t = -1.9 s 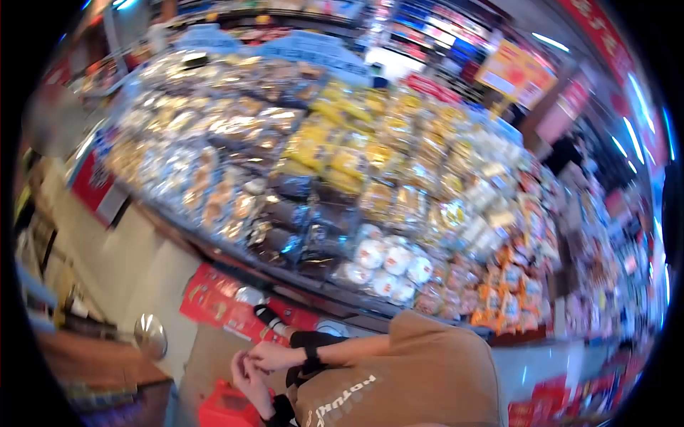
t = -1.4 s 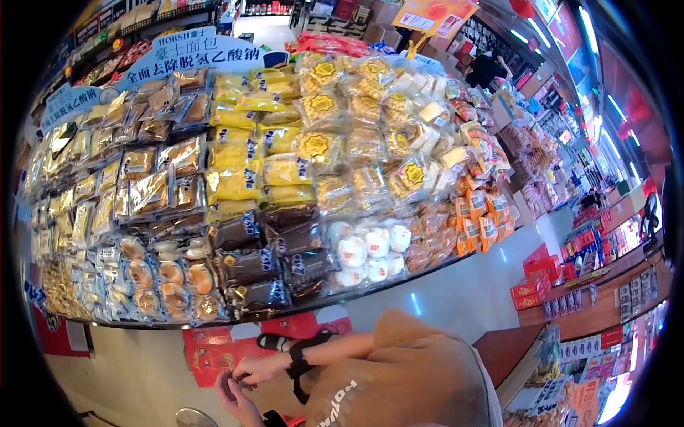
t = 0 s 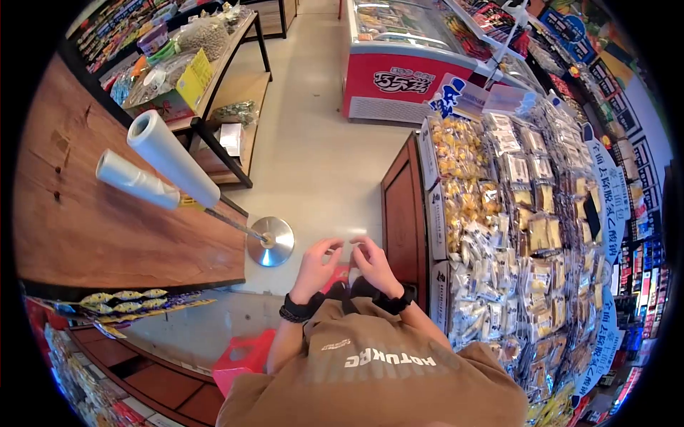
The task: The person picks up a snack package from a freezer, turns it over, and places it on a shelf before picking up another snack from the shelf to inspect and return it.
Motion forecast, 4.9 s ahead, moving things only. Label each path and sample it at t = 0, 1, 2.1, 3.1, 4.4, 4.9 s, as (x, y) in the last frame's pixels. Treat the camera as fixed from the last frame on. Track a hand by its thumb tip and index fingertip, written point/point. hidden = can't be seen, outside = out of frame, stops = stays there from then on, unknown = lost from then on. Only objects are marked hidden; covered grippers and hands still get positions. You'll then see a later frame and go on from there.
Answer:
clear-wrapped brown snack with yellow edges: (366, 35) (366, 35) (366, 35) (364, 38) (364, 32) (336, 32)
left hand: (340, 247)/(341, 239) (329, 90)/(329, 89) (321, 40)/(321, 42) (362, 36)/(368, 34) (365, 29)/(372, 31) (345, 30)/(345, 27)
right hand: (354, 245)/(350, 240) (336, 95)/(332, 98) (324, 39)/(324, 43) (368, 42)/(374, 44) (359, 36)/(365, 41) (330, 39)/(338, 37)

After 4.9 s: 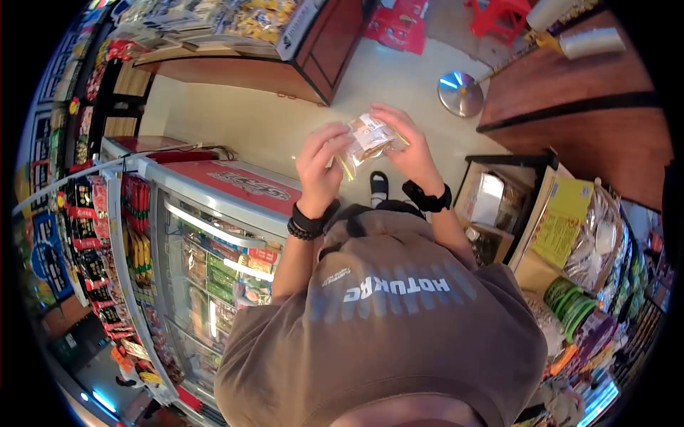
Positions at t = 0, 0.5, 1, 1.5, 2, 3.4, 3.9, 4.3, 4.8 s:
clear-wrapped brown snack with yellow edges: (369, 137) (406, 137) (410, 60) (383, 7) outside outside outside outside outside
left hand: (343, 148)/(347, 134) (384, 135)/(384, 122) (395, 64)/(384, 54) (363, 14)/(360, 6) outside outside outside outside outside
right hand: (383, 141)/(373, 113) (415, 133)/(413, 106) (418, 74)/(419, 65) (392, 14)/(392, 1) outside outside outside outside outside

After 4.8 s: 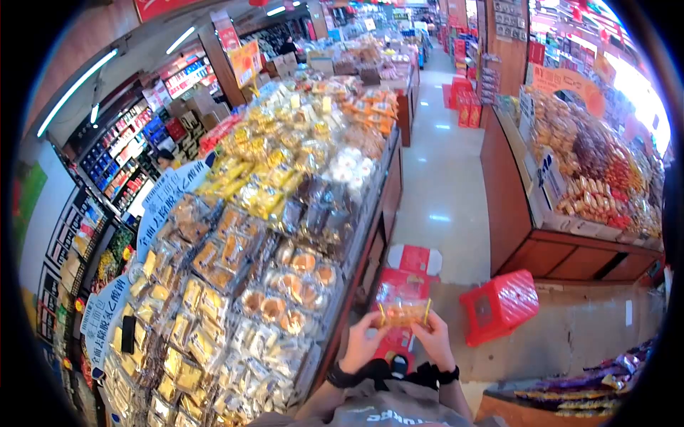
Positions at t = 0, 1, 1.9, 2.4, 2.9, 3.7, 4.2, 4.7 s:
clear-wrapped brown snack with yellow edges: (404, 313) (401, 219) (417, 169) (416, 148) (388, 128) (373, 140) (381, 140) (381, 140)
left hand: (389, 323)/(382, 312) (392, 215)/(390, 204) (412, 160)/(410, 154) (410, 140)/(408, 137) (386, 122)/(382, 120) (382, 134)/(377, 133) (387, 130)/(381, 129) (446, 197)/(450, 205)
right hand: (411, 322)/(412, 309) (407, 214)/(405, 204) (423, 161)/(423, 155) (420, 139)/(419, 136) (392, 119)/(390, 117) (387, 134)/(380, 130) (394, 138)/(387, 139) (424, 181)/(424, 184)

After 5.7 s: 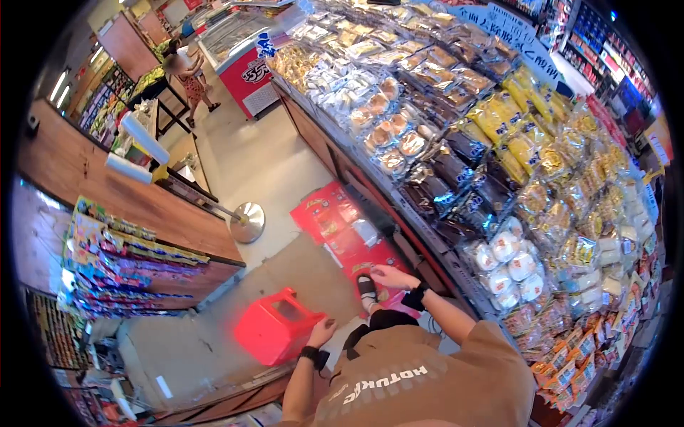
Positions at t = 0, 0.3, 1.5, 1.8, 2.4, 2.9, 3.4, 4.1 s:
left hand: (336, 321)/(333, 317) (301, 273)/(299, 269) (249, 159)/(250, 156) (253, 144)/(256, 141) (269, 99)/(273, 98) (290, 71)/(292, 69) (294, 56)/(298, 56) (369, 6)/(373, 1)
right hand: (369, 274)/(365, 269) (340, 239)/(340, 238) (278, 144)/(278, 152) (263, 134)/(267, 138) (288, 89)/(287, 87) (302, 72)/(299, 71) (298, 58)/(300, 57) (348, 21)/(357, 25)

